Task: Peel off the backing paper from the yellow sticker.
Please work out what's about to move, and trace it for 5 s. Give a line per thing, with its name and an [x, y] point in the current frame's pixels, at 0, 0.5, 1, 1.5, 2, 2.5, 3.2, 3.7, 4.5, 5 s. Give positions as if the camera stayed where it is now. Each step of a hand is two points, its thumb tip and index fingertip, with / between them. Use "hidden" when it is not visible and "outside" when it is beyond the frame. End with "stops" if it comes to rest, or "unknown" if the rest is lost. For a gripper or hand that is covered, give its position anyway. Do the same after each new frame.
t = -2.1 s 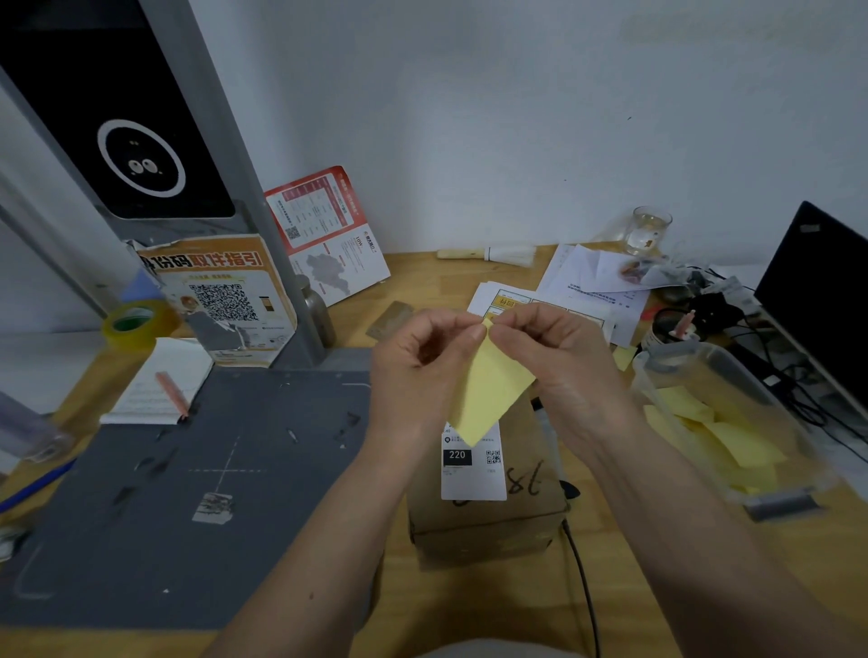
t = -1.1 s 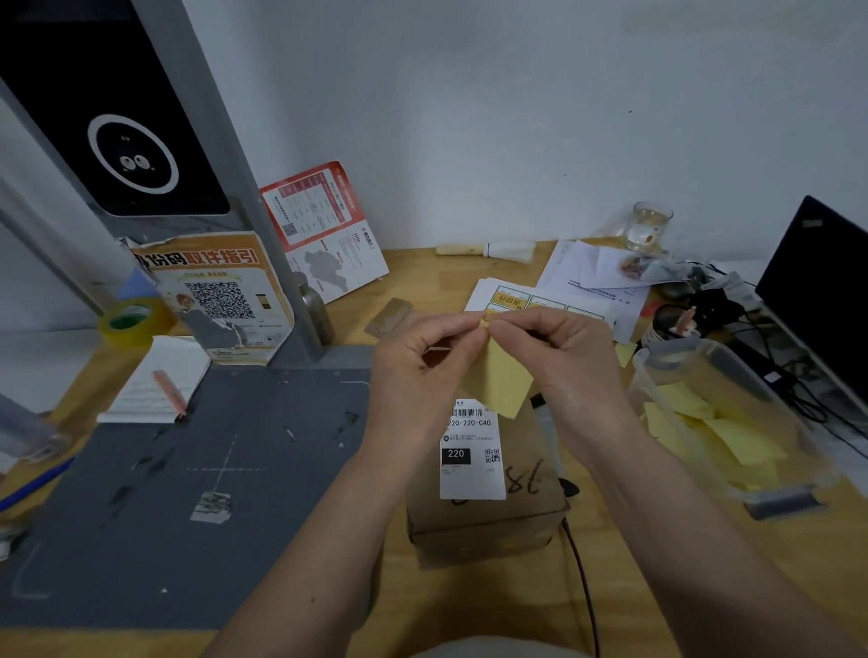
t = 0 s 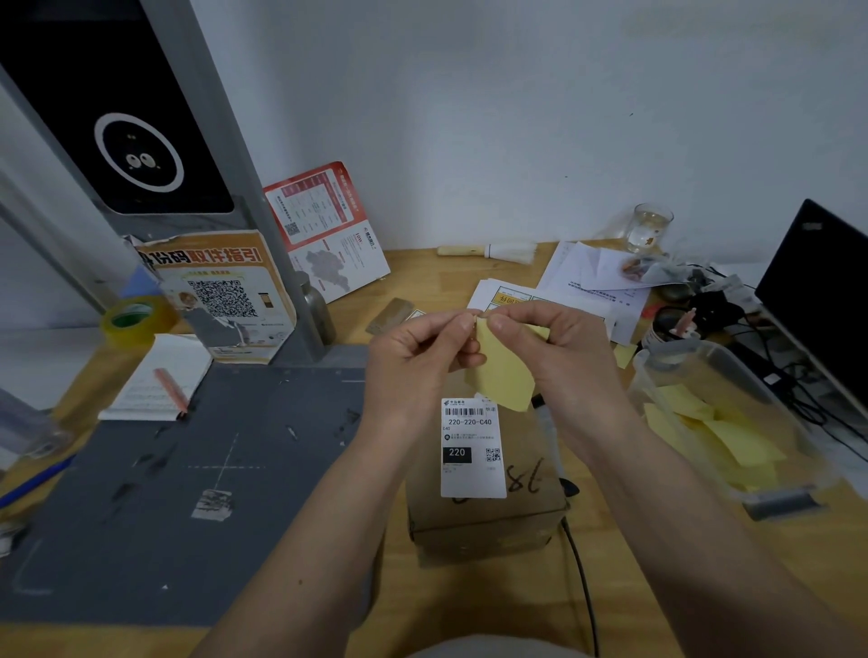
yellow printed sticker: [505, 361] [494, 365] [489, 359] [505, 327] [504, 325] [499, 311] [502, 304] [495, 300] [505, 301] [494, 311]
yellow backing paper: [505, 364] [494, 370] [487, 367] [502, 328] [501, 326] [495, 314] [497, 307] [488, 306] [497, 307] [478, 324]
left hand: [467, 322]/[483, 314] [470, 328]/[475, 321] [480, 332]/[486, 326] [491, 335]/[496, 330] [489, 324]/[490, 326] [483, 328]/[489, 334] [485, 327]/[497, 335] [473, 321]/[488, 333] [484, 322]/[491, 334] [463, 324]/[473, 330]
right hand: [488, 316]/[479, 319] [487, 332]/[483, 332] [486, 347]/[488, 348] [494, 337]/[491, 344] [494, 333]/[491, 342] [489, 332]/[486, 339] [491, 331]/[488, 339] [497, 318]/[484, 324] [491, 334]/[490, 341] [495, 336]/[494, 340]

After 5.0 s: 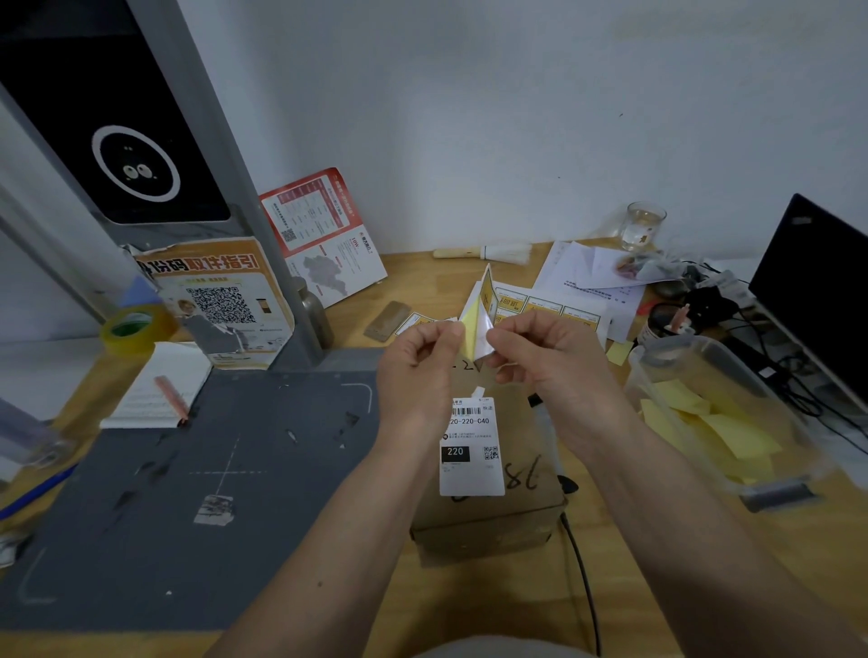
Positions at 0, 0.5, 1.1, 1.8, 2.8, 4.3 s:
yellow printed sticker: [486, 309] [491, 326] [487, 318] [496, 316] [519, 330] [813, 348]
yellow backing paper: [471, 323] [469, 324] [460, 321] [459, 309] [454, 317] [730, 382]
left hand: [455, 324]/[466, 329] [474, 342]/[481, 357] [464, 332]/[470, 337] [453, 327]/[462, 333] [425, 318]/[435, 321] [742, 382]/[725, 368]
right hand: [487, 334]/[486, 338] [494, 330]/[490, 337] [483, 342]/[482, 347] [495, 324]/[488, 341] [542, 337]/[549, 332] [841, 369]/[833, 379]

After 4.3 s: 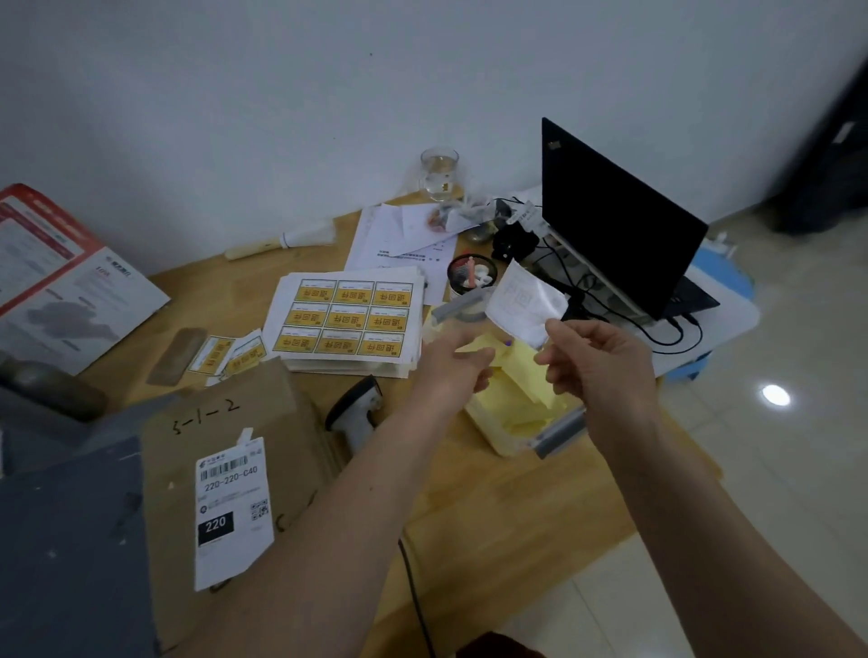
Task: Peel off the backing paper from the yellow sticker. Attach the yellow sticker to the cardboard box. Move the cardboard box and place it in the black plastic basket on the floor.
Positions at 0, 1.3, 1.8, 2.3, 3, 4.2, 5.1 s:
yellow printed sticker: [525, 304] [163, 496] [148, 396] [207, 401] [216, 407] [218, 409] [215, 402]
cardboard box with shipping label: [239, 502] [239, 502] [239, 502] [239, 502] [239, 502] [239, 502] [227, 488]
left hand: [490, 348]/[482, 332] [180, 450]/[180, 440] [128, 407]/[138, 403] [84, 445]/[51, 421] [190, 445]/[206, 430] [209, 425]/[190, 384] [136, 471]/[193, 483]
right hand: [548, 322]/[548, 331] [192, 446]/[168, 442] [149, 392]/[190, 404] [218, 386]/[233, 411] [229, 388]/[246, 415] [192, 428]/[232, 369] [248, 398]/[287, 411]

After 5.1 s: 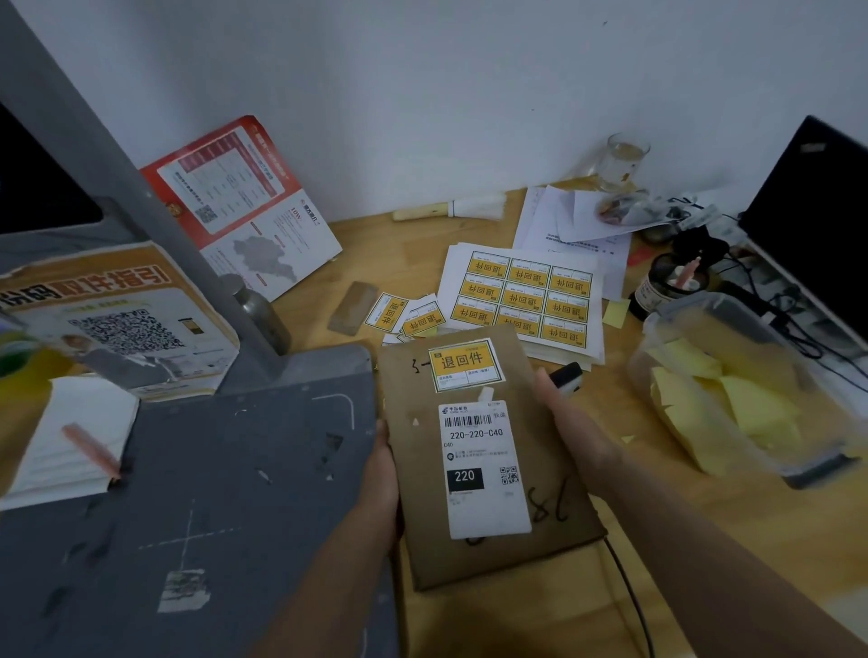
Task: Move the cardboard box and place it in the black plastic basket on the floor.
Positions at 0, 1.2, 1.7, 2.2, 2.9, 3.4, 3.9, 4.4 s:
yellow printed sticker: [465, 364] hidden hidden hidden hidden hidden outside outside
cardboard box with shipping label: [484, 452] outside hidden hidden hidden hidden outside outside
left hand: [385, 416]/[435, 439] outside unknown

